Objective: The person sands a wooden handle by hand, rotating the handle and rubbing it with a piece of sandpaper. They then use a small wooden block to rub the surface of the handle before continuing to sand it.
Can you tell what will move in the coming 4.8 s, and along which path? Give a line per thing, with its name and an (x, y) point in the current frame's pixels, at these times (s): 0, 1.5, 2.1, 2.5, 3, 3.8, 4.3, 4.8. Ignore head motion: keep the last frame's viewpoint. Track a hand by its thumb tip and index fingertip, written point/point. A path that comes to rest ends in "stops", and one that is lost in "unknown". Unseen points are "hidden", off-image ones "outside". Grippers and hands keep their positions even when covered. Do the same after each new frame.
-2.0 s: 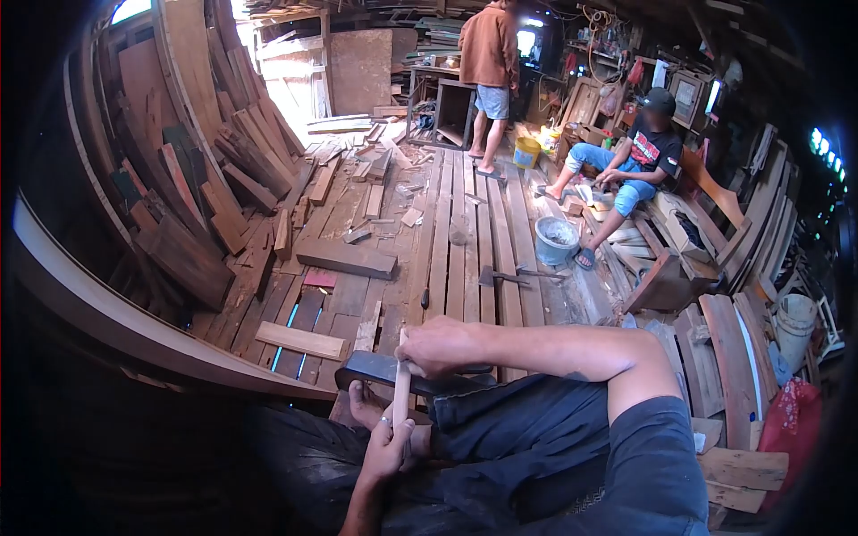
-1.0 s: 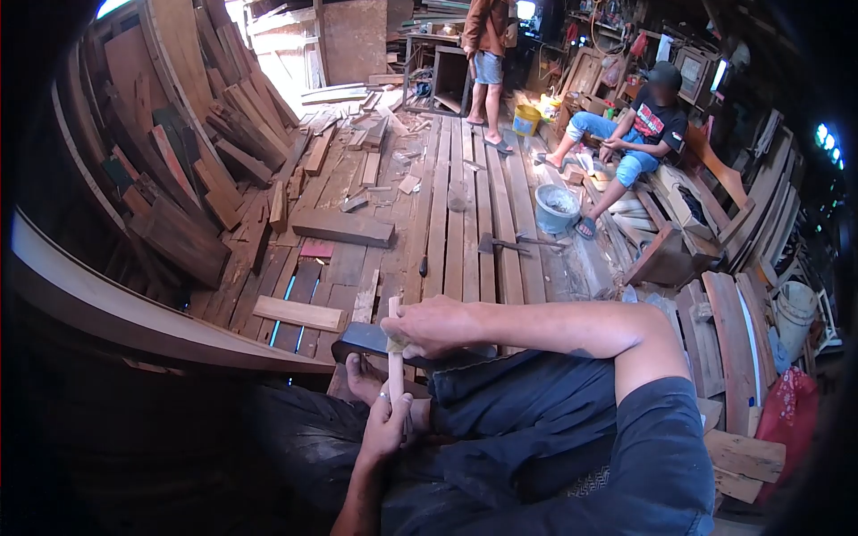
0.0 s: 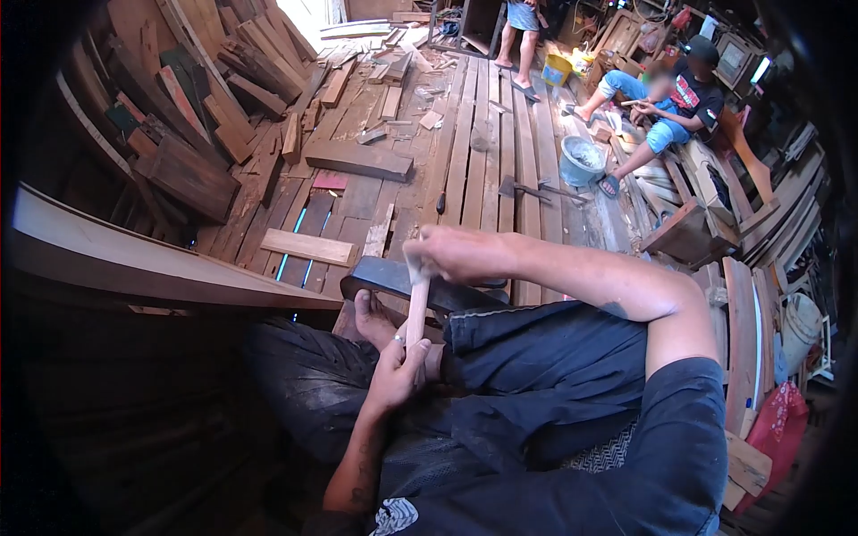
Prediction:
piece of sandpaper: (417, 261) (417, 265) (416, 270) (418, 271) (422, 251) (422, 283) (431, 259) (426, 258)
left hand: (425, 340)/(424, 320) (436, 358)/(422, 315) (428, 349)/(426, 321) (422, 347)/(428, 325) stops
right hand: (429, 274)/(425, 262) (421, 265)/(413, 256) (418, 281)/(413, 264) (417, 280)/(416, 265) (418, 260)/(418, 252) (424, 287)/(410, 281) (426, 272)/(413, 260) (421, 275)/(406, 263)

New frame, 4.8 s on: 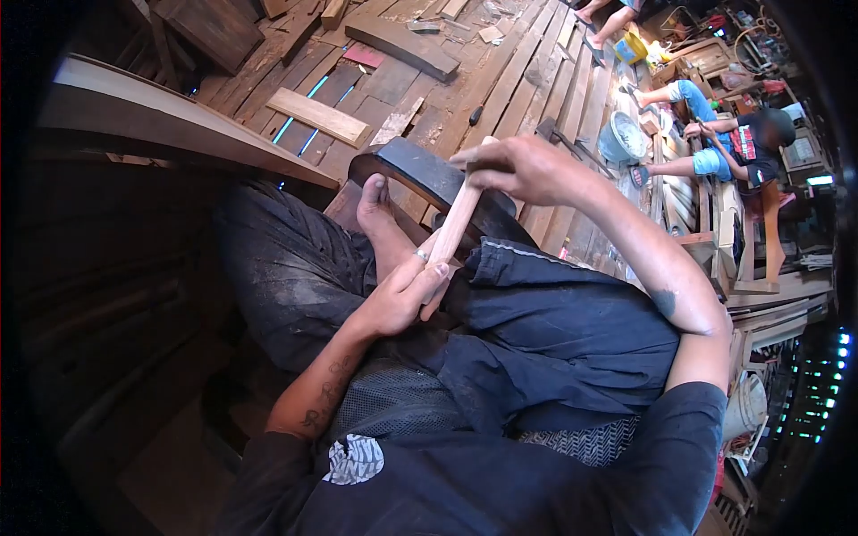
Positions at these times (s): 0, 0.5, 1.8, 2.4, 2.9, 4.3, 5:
piece of sandpaper: (483, 166) (479, 180) (473, 201) (468, 185) (451, 201) (442, 220) (446, 210)
left hand: (441, 266)/(451, 241) (442, 268)/(447, 236) (432, 255)/(454, 240) (436, 253)/(457, 248) (429, 252)/(453, 245) (440, 260)/(446, 227) (448, 263)/(450, 248)
right hand: (471, 183)/(455, 162) (475, 194)/(457, 160) (469, 209)/(438, 170) (462, 199)/(446, 163) (452, 208)/(423, 180) (448, 234)/(416, 206) (453, 226)/(437, 204)

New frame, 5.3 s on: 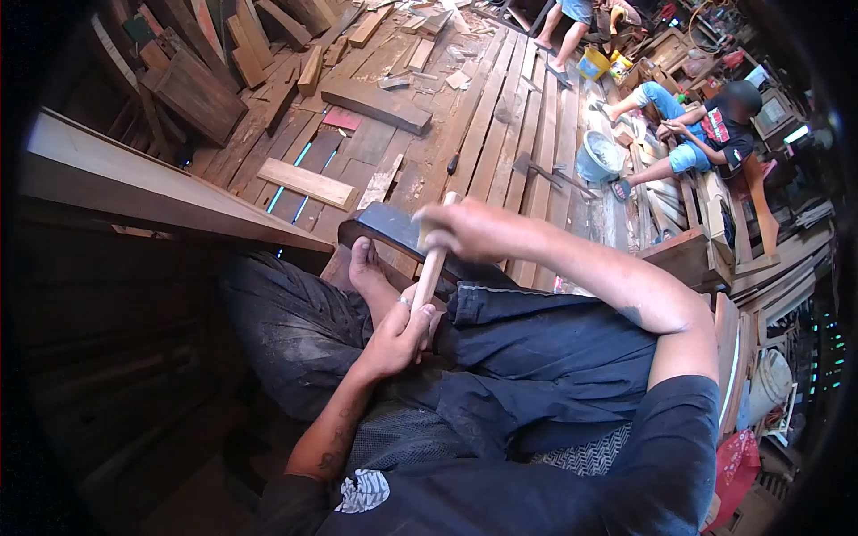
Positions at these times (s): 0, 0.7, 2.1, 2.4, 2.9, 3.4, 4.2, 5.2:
piece of sandpaper: (428, 230) (414, 284) (440, 207) (407, 276) (416, 266) (442, 200) (441, 208) (423, 251)
left hand: (429, 307)/(430, 294) (424, 306)/(429, 290) (426, 304)/(429, 284) (427, 306)/(430, 286) (428, 304)/(431, 286) (431, 306)/(429, 284) (419, 307)/(419, 276) (421, 306)/(427, 283)
right hand: (429, 242)/(420, 224) (422, 295)/(402, 274) (436, 215)/(430, 183) (429, 286)/(412, 260) (422, 282)/(402, 248) (442, 216)/(431, 178) (449, 228)/(435, 198) (446, 258)/(440, 250)

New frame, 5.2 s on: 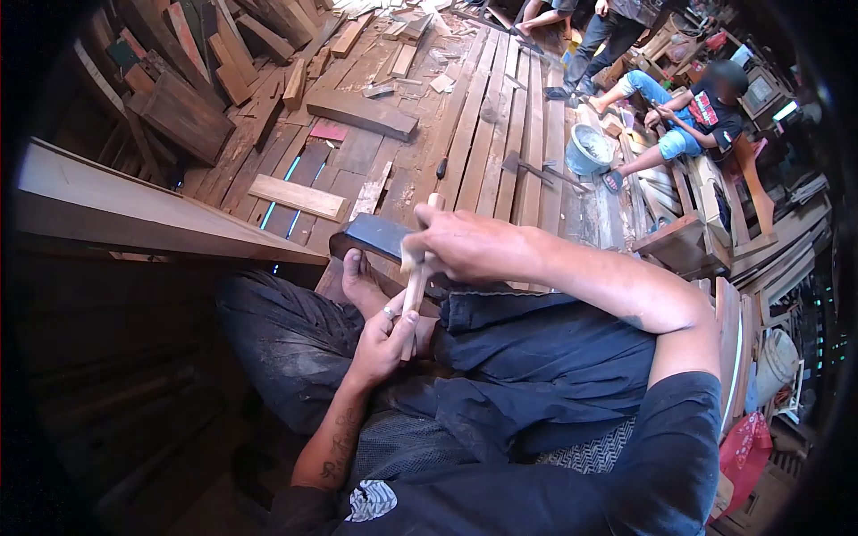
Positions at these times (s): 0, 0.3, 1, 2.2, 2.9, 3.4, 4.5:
piece of sandpaper: (410, 260) (415, 243) (407, 275) (411, 268) (410, 279) (428, 225) (418, 246)
right hand: (433, 265)/(428, 258) (432, 255)/(428, 243) (426, 280)/(431, 269) (436, 272)/(428, 262) (433, 279)/(426, 268) (445, 233)/(435, 221) (441, 257)/(438, 246)

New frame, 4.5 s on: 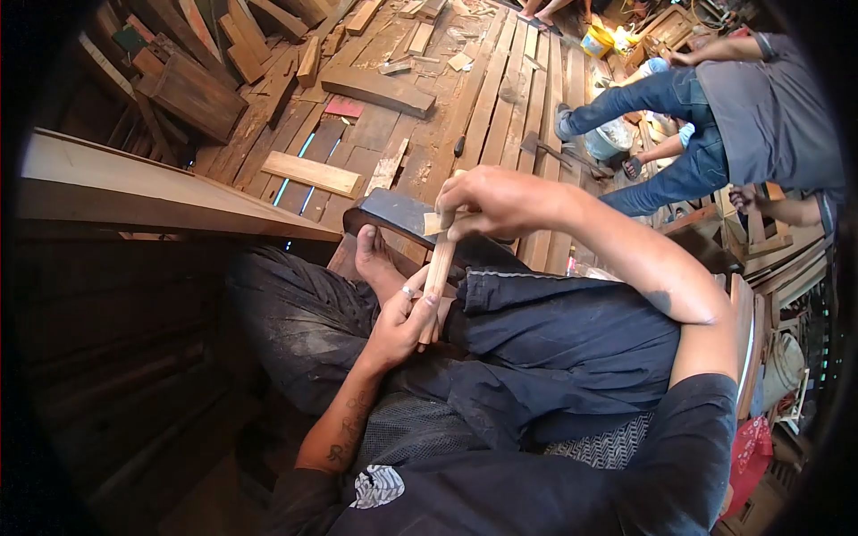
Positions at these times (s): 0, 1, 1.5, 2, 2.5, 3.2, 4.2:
piece of sandpaper: (436, 222) (453, 184) (441, 218) (445, 193) (441, 219) (451, 183) (452, 215)
left hand: (435, 293)/(439, 265) (432, 294)/(441, 269) (433, 293)/(444, 269) (425, 290)/(438, 269) (431, 302)/(435, 269) (443, 311)/(443, 270) (436, 310)/(439, 271)
right hand: (460, 235)/(457, 223) (468, 209)/(469, 192) (462, 229)/(446, 218) (463, 218)/(440, 205) (463, 235)/(444, 227) (468, 204)/(446, 186) (468, 235)/(450, 209)

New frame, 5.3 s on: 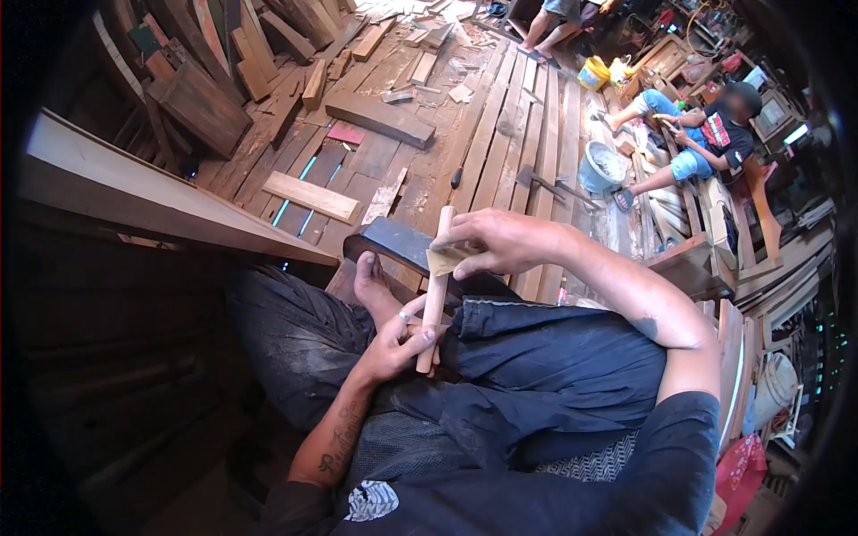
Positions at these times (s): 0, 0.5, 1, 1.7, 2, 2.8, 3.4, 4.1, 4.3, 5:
piece of sandpaper: (445, 259) (450, 228) (447, 250) (439, 260) (434, 258) (426, 279) (430, 270) (435, 247) (430, 248) (431, 240)
right hand: (459, 279)/(436, 247) (454, 245)/(442, 211) (456, 264)/(441, 230) (451, 279)/(438, 244) (450, 273)/(432, 239) (445, 285)/(426, 256) (452, 274)/(430, 249) (455, 250)/(432, 233) (446, 259)/(425, 238) (444, 253)/(429, 236)

